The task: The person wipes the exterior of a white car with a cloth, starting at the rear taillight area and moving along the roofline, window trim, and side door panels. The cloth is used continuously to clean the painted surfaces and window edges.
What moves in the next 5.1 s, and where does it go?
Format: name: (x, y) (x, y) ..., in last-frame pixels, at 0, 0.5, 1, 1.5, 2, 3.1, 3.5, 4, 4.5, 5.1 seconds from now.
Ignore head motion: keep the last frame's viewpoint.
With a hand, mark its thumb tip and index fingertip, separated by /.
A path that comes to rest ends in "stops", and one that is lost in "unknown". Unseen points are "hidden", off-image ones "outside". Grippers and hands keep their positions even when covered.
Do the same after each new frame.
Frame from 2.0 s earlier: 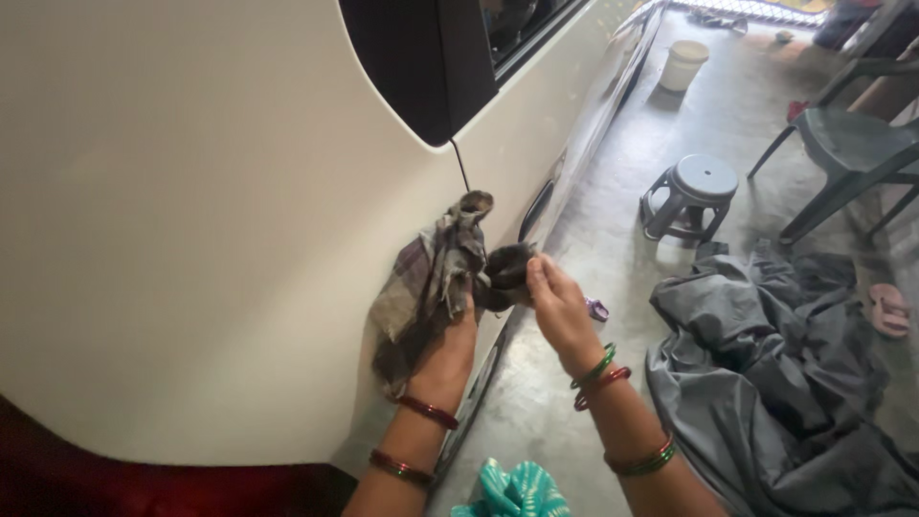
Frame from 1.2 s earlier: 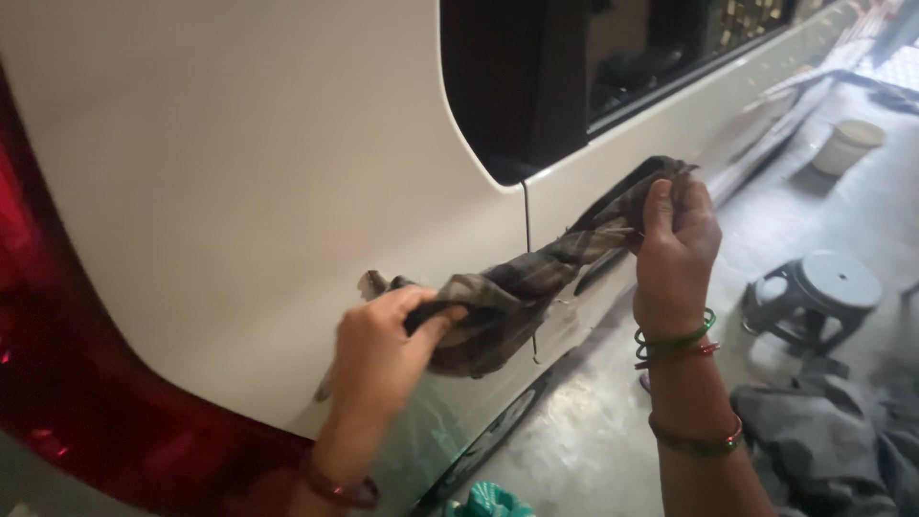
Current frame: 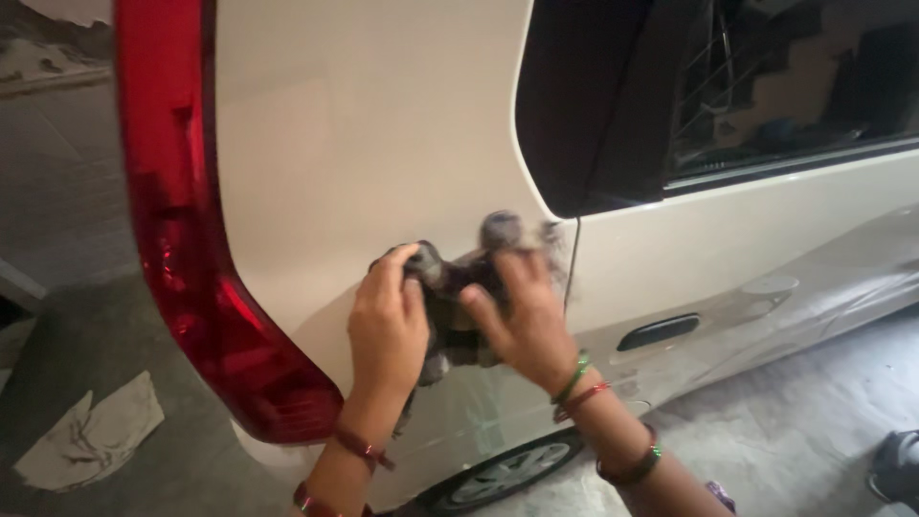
plaid cleaning cloth: (459, 304) (455, 263) (443, 88) (397, 77) (405, 225) (407, 156) (425, 249) (504, 135) (387, 113) (439, 231)
left hand: (413, 278)/(413, 246) (345, 212)/(327, 172) (226, 138)/(160, 87) (219, 137)/(167, 84) (216, 134)/(169, 84) (219, 135)/(172, 83) (223, 142)/(176, 87) stops
right hand: (469, 296)/(491, 249) (397, 259)/(437, 218) (397, 46)/(444, 5) (336, 11)/outside (363, 217)/(384, 179) (379, 138)/(376, 78) (392, 239)/(373, 205) (499, 96)/(514, 37) (339, 68)/(348, 6) (403, 224)/(392, 183)

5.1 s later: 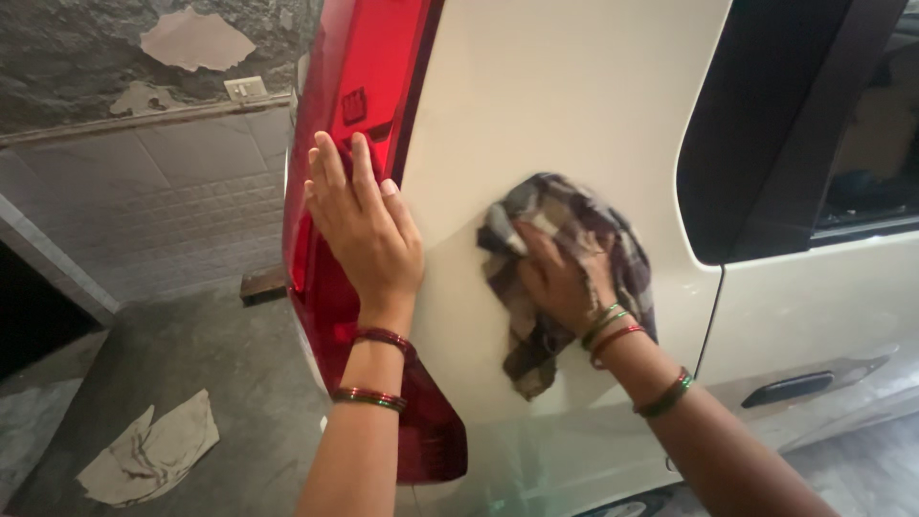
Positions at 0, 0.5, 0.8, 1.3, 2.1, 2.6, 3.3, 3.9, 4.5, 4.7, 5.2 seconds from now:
plaid cleaning cloth: (563, 270) (623, 154) (573, 105) (500, 228) (629, 89) (504, 111) (625, 74) outside outside outside outside
left hand: (386, 183)/(355, 135) (390, 188)/(357, 142) (392, 190)/(358, 144) (394, 199)/(357, 145) (391, 198)/(358, 152) (390, 200)/(360, 157) (454, 91)/(418, 37) outside outside outside outside
right hand: (524, 261)/(518, 221) (603, 114)/(627, 53) (546, 60)/outside (451, 220)/(432, 173) (622, 13)/outside (444, 71)/outside (610, 16)/outside outside outside outside outside

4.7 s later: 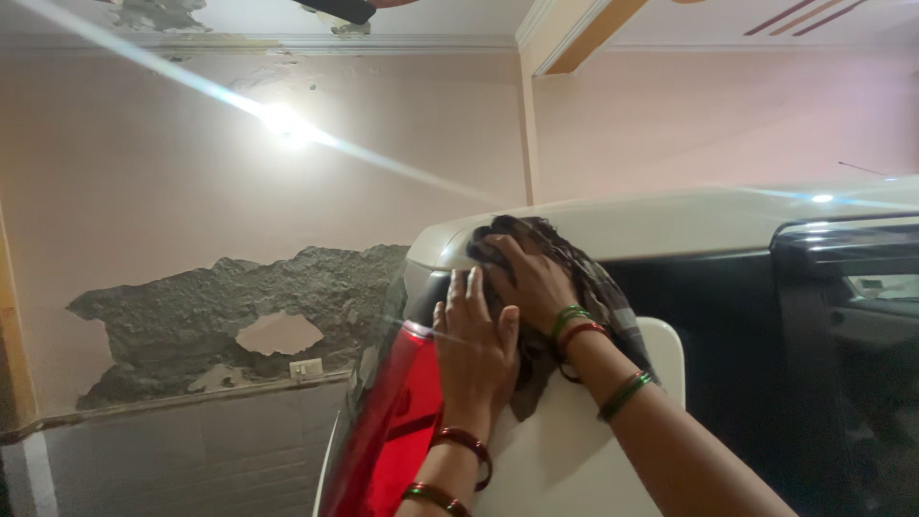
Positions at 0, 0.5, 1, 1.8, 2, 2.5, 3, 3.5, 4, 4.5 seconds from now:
plaid cleaning cloth: (546, 294) (630, 252) (721, 216) (541, 241) (536, 246) (576, 258) (700, 219) (695, 233) (653, 277) (692, 261)
left hand: (514, 303)/(472, 267) (538, 232)/(502, 211) (534, 224)/(493, 209) (495, 209)/(464, 187) (490, 213)/(459, 193) (495, 216)/(465, 200) (501, 213)/(469, 206) (510, 212)/(473, 210) (518, 230)/(480, 212) (517, 226)/(482, 212)
right hand: (490, 270)/(487, 242) (593, 207)/(596, 191) (675, 186)/(691, 200) (469, 231)/(459, 220) (464, 245)/(455, 227) (524, 230)/(512, 216) (672, 176)/(674, 170) (661, 186)/(661, 170) (598, 239)/(593, 210) (661, 217)/(661, 190)

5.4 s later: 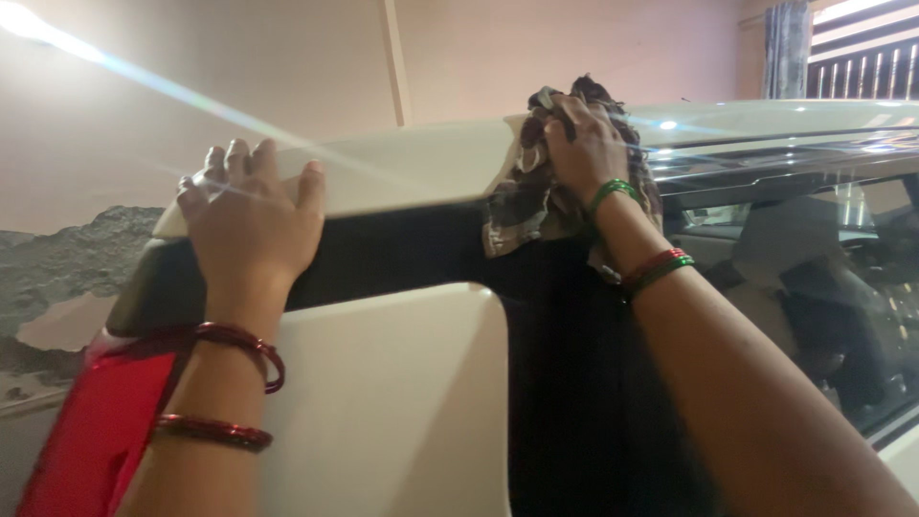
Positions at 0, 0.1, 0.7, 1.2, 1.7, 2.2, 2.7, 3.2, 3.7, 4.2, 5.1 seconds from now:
plaid cleaning cloth: (567, 172) (565, 171) (581, 158) (655, 149) (702, 141) (719, 141) (632, 172) (656, 167) (752, 152) (803, 146) (736, 162)
left hand: (310, 167)/(263, 143) (304, 169)/(258, 143) (507, 104)/(453, 88) (595, 116)/(548, 96) (579, 125)/(539, 96) (595, 120)/(546, 102) (609, 109)/(551, 98) (583, 119)/(533, 102) (564, 103)/(503, 101) (675, 114)/(622, 98) (703, 103)/(638, 97)
right hand: (552, 123)/(561, 96) (553, 121)/(559, 94) (561, 104)/(568, 81) (641, 102)/(646, 79) (694, 98)/(698, 78) (697, 100)/(709, 75) (589, 128)/(582, 93) (619, 123)/(616, 90) (731, 109)/(730, 85) (790, 104)/(793, 84) (694, 132)/(682, 98)

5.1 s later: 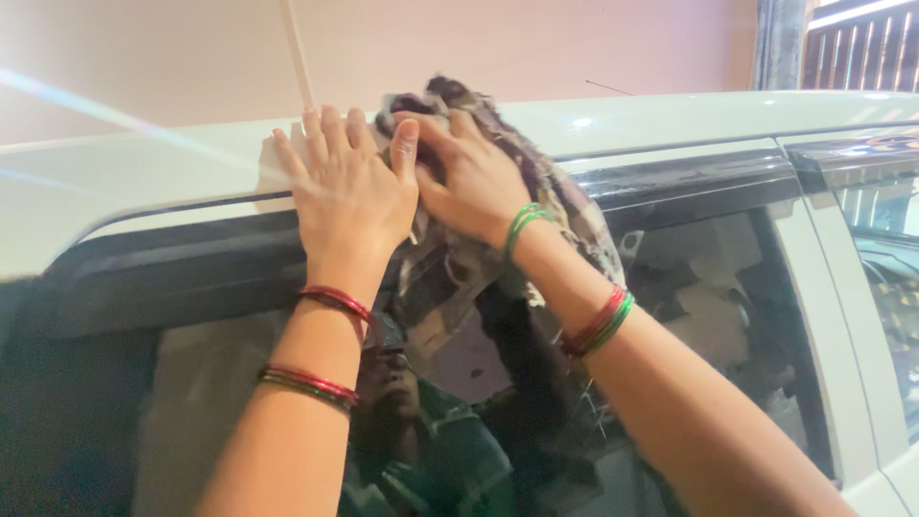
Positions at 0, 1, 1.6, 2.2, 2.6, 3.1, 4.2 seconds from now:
plaid cleaning cloth: (485, 208) (523, 193) (652, 156) (728, 139) (722, 144) (647, 172) (688, 146)
left hand: (409, 128)/(347, 112) (388, 130)/(334, 105) (545, 118)/(486, 94) (574, 132)/(520, 101) (574, 125)/(519, 101) (574, 122)/(518, 103) (560, 124)/(516, 100)
right hand: (411, 168)/(401, 115) (473, 145)/(472, 99) (617, 107)/(622, 79) (712, 94)/(722, 72) (700, 100)/(708, 77) (604, 125)/(608, 91) (664, 98)/(665, 79)

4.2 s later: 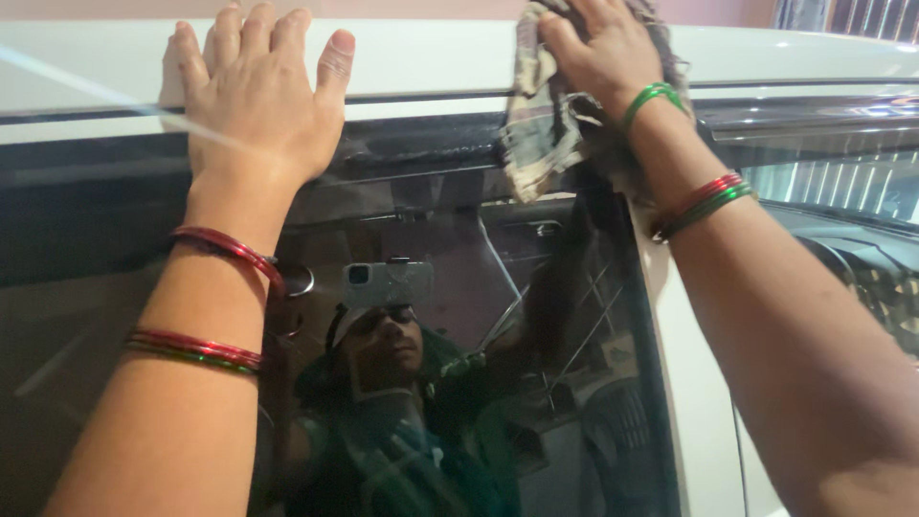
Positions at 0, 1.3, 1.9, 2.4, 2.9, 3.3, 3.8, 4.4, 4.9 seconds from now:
plaid cleaning cloth: (586, 93) (508, 141) (570, 128) (596, 108) (594, 95) (610, 79) (612, 76) (631, 98) (615, 99)
left hand: (341, 43)/(298, 6) (365, 38)/outside (353, 32)/outside (336, 30)/outside unknown
right hand: (548, 23)/outside (451, 64)/(466, 10) (535, 38)/(555, 9) (563, 25)/(586, 18) (574, 10)/(593, 23) outside/(603, 2) outside (581, 52)/outside (559, 39)/outside

